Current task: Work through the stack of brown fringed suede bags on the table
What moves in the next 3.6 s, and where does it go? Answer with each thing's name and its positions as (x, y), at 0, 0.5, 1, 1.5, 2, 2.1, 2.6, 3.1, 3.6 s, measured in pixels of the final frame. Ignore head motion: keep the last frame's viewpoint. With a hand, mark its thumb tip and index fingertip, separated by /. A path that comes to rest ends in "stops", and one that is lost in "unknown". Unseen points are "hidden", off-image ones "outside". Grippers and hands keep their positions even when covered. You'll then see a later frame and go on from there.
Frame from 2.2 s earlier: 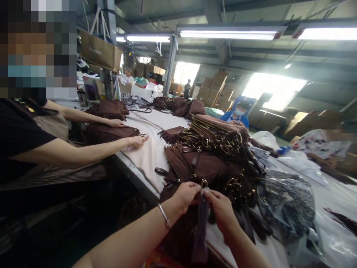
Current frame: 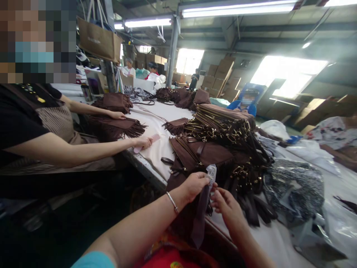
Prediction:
long clear plastic strap sleeve: (203, 203) (219, 202) (218, 205) (214, 205) (215, 205) (215, 206) (212, 206) (193, 206) (199, 180)
left hand: (214, 180)/(213, 182) (219, 181)/(220, 181) (212, 171)/(212, 177) (206, 172)/(210, 179) (211, 169)/(212, 172) (211, 173)/(213, 175) (212, 176)/(213, 183) (207, 180)/(204, 185) (203, 182)/(204, 187)
right hand: (216, 189)/(215, 186) (214, 189)/(212, 196) (215, 192)/(213, 202) (211, 192)/(209, 203) (210, 193)/(209, 203) (211, 194)/(209, 204) (207, 201)/(206, 213) (212, 185)/(204, 180) (205, 178)/(203, 183)

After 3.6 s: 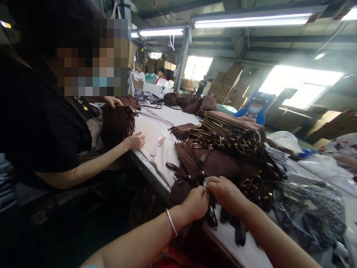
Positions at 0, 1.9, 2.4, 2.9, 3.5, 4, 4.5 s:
brown fringed suede bag: (182, 194) (190, 189) (191, 189) (183, 193) (181, 193) stops
left hand: (210, 193)/(210, 198) (216, 193)/(210, 197) (217, 192)/(211, 196) (206, 191)/(207, 200) (203, 194)/(204, 197) (202, 195)/(202, 188) (205, 192)/(207, 198)

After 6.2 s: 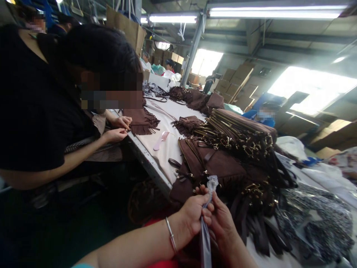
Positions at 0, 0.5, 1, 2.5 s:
brown fringed suede bag: (183, 193) (183, 192) (183, 193) (201, 201)
long clear plastic strap sleeve: (206, 214) (205, 211) (205, 211) (258, 232)
left hand: (210, 194)/(212, 198) (209, 193)/(211, 201) (211, 196)/(212, 204) (248, 217)/(246, 223)
right hand: (210, 192)/(203, 190) (216, 191)/(206, 192) (215, 195)/(207, 196) (271, 242)/(271, 232)

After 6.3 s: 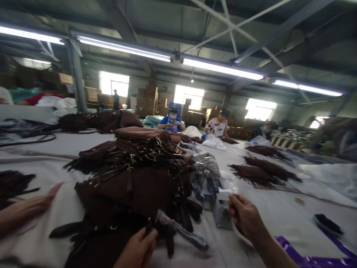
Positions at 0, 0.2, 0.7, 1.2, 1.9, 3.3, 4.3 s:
brown fringed suede bag: (103, 246) outside outside outside outside outside outside
small clear plastic sleeve: (225, 196) (183, 214) (157, 242) (159, 264) outside (138, 244) (139, 233)
left hand: (159, 228)/(156, 236) (156, 230)/(157, 236) (158, 250)/(155, 247) (145, 256)/(145, 267) (158, 255)/(152, 264) (143, 231)/(142, 241) (136, 240)/(144, 242)
right hand: (230, 196)/(230, 200) (189, 221)/(189, 230) (160, 254)/(161, 265) (159, 264)/outside outside (143, 240)/(144, 240) (143, 230)/(136, 230)

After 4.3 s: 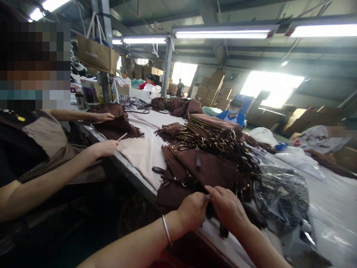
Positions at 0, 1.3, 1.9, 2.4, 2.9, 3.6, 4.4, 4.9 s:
brown fringed suede bag: (174, 197) (170, 198) (161, 193) (162, 196) (171, 198) (174, 199) (170, 200) (171, 199)
left hand: (207, 200)/(209, 205) (208, 199)/(206, 210) (208, 198)/(204, 207) (209, 197)/(206, 207) (206, 203)/(205, 209) (199, 205)/(201, 206) (203, 199)/(203, 208) (201, 199)/(202, 206)
right hand: (212, 196)/(206, 193) (325, 232)/(324, 227) (321, 240)/(323, 247) outside (215, 205)/(219, 219) (202, 195)/(208, 208) (205, 203)/(203, 208) (208, 209)/(205, 211)

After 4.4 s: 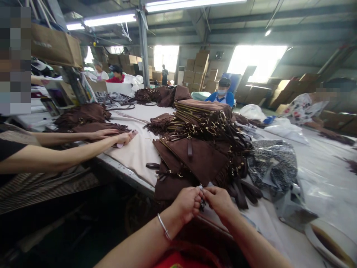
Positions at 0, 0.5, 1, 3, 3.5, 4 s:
brown fringed suede bag: (171, 191) (172, 189) (175, 189) (277, 104) (243, 119) (243, 119)
long clear plastic strap sleeve: (243, 216) (243, 216) (243, 216) (269, 154) (253, 131) (253, 131)
left hand: (200, 187)/(201, 195) (199, 187)/(200, 194) (198, 187)/(198, 199) (326, 82)/(319, 85) (238, 187)/(242, 193) (182, 167)/(181, 165)
right hand: (203, 190)/(201, 195) (207, 195)/(204, 197) (198, 188)/(197, 190) unknown

